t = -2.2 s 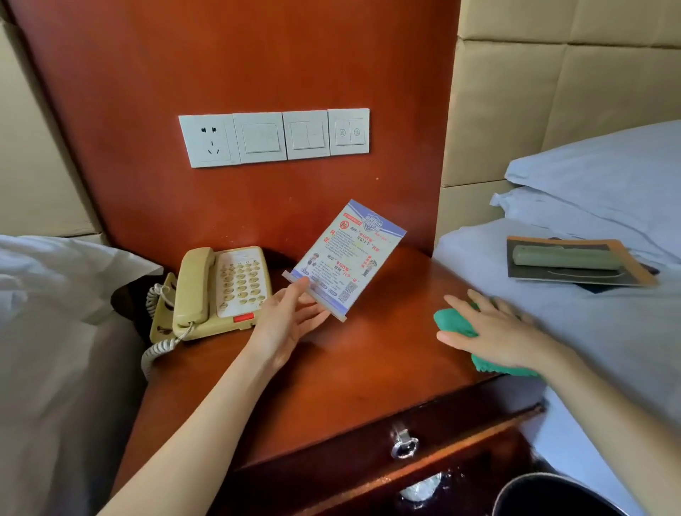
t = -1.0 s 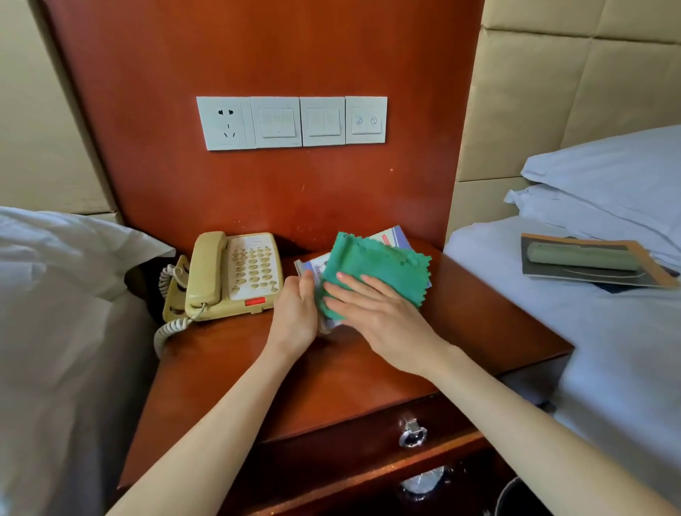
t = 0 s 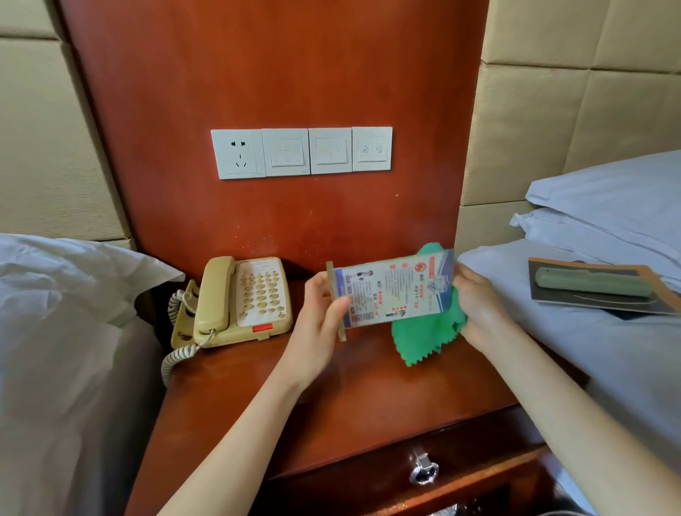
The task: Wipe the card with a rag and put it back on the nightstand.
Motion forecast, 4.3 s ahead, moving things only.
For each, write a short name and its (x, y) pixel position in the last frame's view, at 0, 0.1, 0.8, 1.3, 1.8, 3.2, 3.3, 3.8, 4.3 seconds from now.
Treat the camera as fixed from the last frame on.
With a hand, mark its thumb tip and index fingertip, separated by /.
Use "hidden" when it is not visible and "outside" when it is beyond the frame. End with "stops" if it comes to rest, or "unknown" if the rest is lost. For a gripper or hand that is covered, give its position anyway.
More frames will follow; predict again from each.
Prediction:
blue and white card in acrylic stand: (392, 289) (395, 290) (398, 301) (383, 304) (349, 301) (342, 295) (362, 306) (354, 300) (322, 260)
green rag: (428, 322) (425, 310) (414, 263) (414, 249) (368, 259) (359, 286) (385, 271) (390, 269) (409, 333)
left hand: (344, 295)/(342, 276) (352, 302)/(342, 271) (349, 318)/(343, 270) (330, 291)/(345, 304) (311, 289)/(331, 310) (305, 290)/(326, 311) (315, 294)/(329, 316) (303, 293)/(332, 304) (279, 289)/(310, 289)
right hand: (444, 262)/(427, 265) (444, 261)/(427, 262) (442, 260)/(433, 280) (437, 241)/(430, 248) (366, 301)/(350, 278) (413, 320)/(369, 293) (435, 306)/(397, 275) (403, 300)/(388, 274) (420, 336)/(411, 339)

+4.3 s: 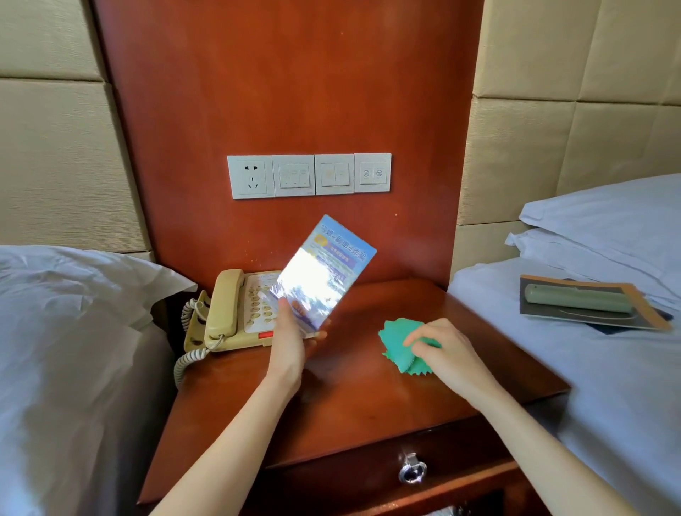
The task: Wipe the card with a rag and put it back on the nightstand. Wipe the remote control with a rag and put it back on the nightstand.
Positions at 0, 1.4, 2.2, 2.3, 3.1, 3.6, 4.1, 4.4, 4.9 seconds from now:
blue and white card in acrylic stand: (323, 272) (321, 260) (309, 262) stops
grey-green remote control: (578, 299) (578, 299) (578, 299) (578, 299) (578, 299) (578, 299) (576, 295) (573, 293) (502, 263)
left hand: (284, 299)/(312, 299) (273, 304)/(274, 297) (271, 304)/(273, 297) (267, 304)/(269, 297) (328, 310)/(331, 311) (459, 282)/(470, 285) (552, 302)/(533, 278) (537, 302)/(531, 276) (469, 285)/(458, 246)
right hand: (412, 344)/(403, 346) (342, 238)/(339, 241) (329, 241)/(320, 239) (332, 239)/(324, 233) (442, 261)/(432, 263) (589, 283)/(572, 282) (598, 308)/(594, 283) (598, 303)/(594, 278) (519, 277)/(517, 235)

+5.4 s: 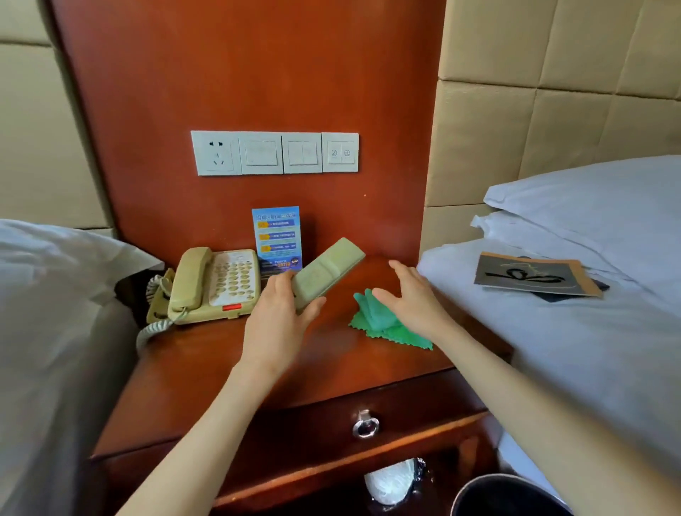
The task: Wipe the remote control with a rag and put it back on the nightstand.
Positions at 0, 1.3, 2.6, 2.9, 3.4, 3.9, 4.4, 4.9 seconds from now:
green rag: (383, 320) (306, 309) (350, 322) (359, 320) (288, 315) (348, 326) (292, 331) (324, 338)
grey-green remote control: (325, 272) (326, 290) (319, 325) (325, 328) (297, 289) (319, 324) (279, 274) (324, 303)
left hand: (322, 296)/(296, 274) (304, 327)/(301, 303) (293, 312)/(298, 327) (311, 325)/(328, 328) (265, 297)/(289, 294) (306, 308)/(305, 322) (264, 290)/(278, 286) (306, 306)/(329, 293)
right hand: (375, 287)/(390, 259) (298, 330)/(292, 317) (339, 291)/(341, 283) (361, 281)/(353, 279) (286, 334)/(269, 310) (351, 286)/(352, 262) (270, 323)/(280, 283) (336, 296)/(352, 276)

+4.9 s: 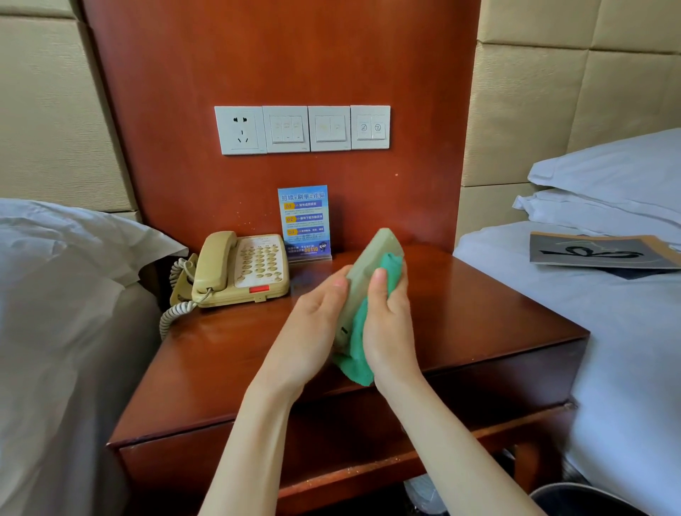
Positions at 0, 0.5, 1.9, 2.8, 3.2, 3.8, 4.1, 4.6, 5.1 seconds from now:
green rag: (365, 317) (417, 291) (364, 297) (391, 291) (418, 304) (363, 315) (340, 312) (374, 316) (403, 305)
grey-green remote control: (365, 275) (390, 303) (351, 278) (359, 273) (380, 283) (351, 247) (321, 247) (368, 272) (379, 300)
left hand: (346, 277)/(372, 262) (376, 286)/(403, 280) (333, 269)/(366, 269) (356, 299)/(344, 252) (378, 316)/(362, 265) (356, 268)/(366, 305) (312, 260)/(351, 256) (358, 276)/(386, 297) (399, 317)/(389, 286)
right hand: (378, 267)/(394, 248) (431, 250)/(422, 244) (360, 284)/(356, 252) (388, 260)/(387, 236) (437, 254)/(423, 250) (363, 270)/(354, 243) (338, 286)/(349, 238) (388, 261)/(391, 230) (416, 249)/(391, 242)

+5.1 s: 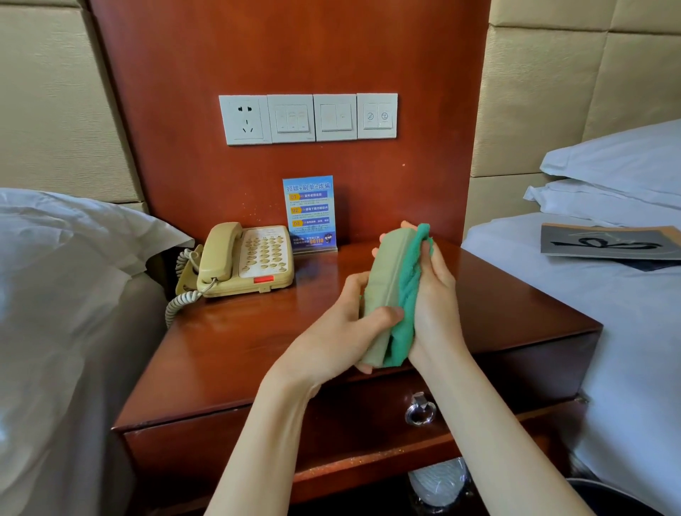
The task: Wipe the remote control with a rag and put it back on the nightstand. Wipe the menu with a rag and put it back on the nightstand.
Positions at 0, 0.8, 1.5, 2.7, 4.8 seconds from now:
green rag: (408, 295) (337, 301) (379, 283) (388, 284) (397, 284)
grey-green remote control: (383, 289) (298, 268) (305, 278) (310, 275) (329, 252)
grey menu with orange border: (611, 241) (611, 241) (611, 241) (611, 241) (626, 233)
left hand: (403, 306)/(394, 275) (288, 271)/(303, 260) (294, 250)/(275, 245) (308, 245)/(307, 241) (548, 244)/(558, 233)
right hand: (422, 238)/(395, 231) (347, 279)/(335, 254) (372, 254)/(370, 249) (392, 266)/(392, 251) outside

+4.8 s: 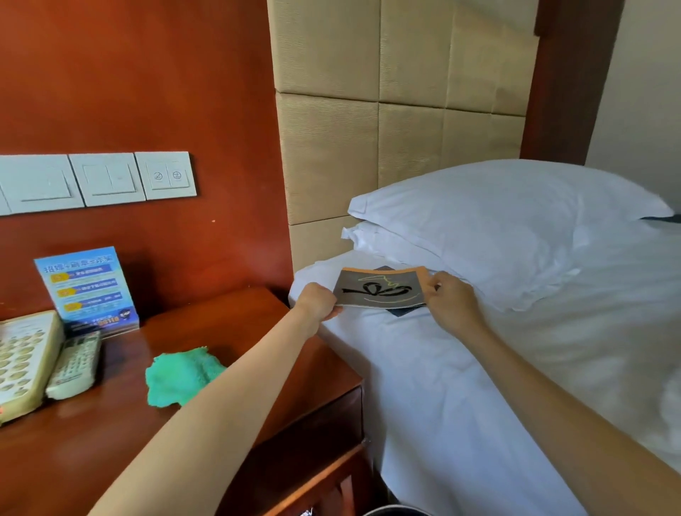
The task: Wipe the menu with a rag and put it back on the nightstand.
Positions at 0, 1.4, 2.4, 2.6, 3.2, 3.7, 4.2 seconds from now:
green rag: (182, 376) (172, 385) (4, 409) (117, 342) (15, 396) (86, 351) (155, 324)
grey menu with orange border: (381, 288) outside outside outside (38, 389) (32, 415) (56, 426)
left hand: (332, 301)/(334, 293) outside outside outside outside outside outside/(2, 405)
right hand: (432, 293)/(427, 290) (166, 403)/(166, 374) (65, 454)/outside (152, 395)/(116, 365) (95, 445)/outside (131, 420)/(71, 378) (186, 383)/(149, 330)

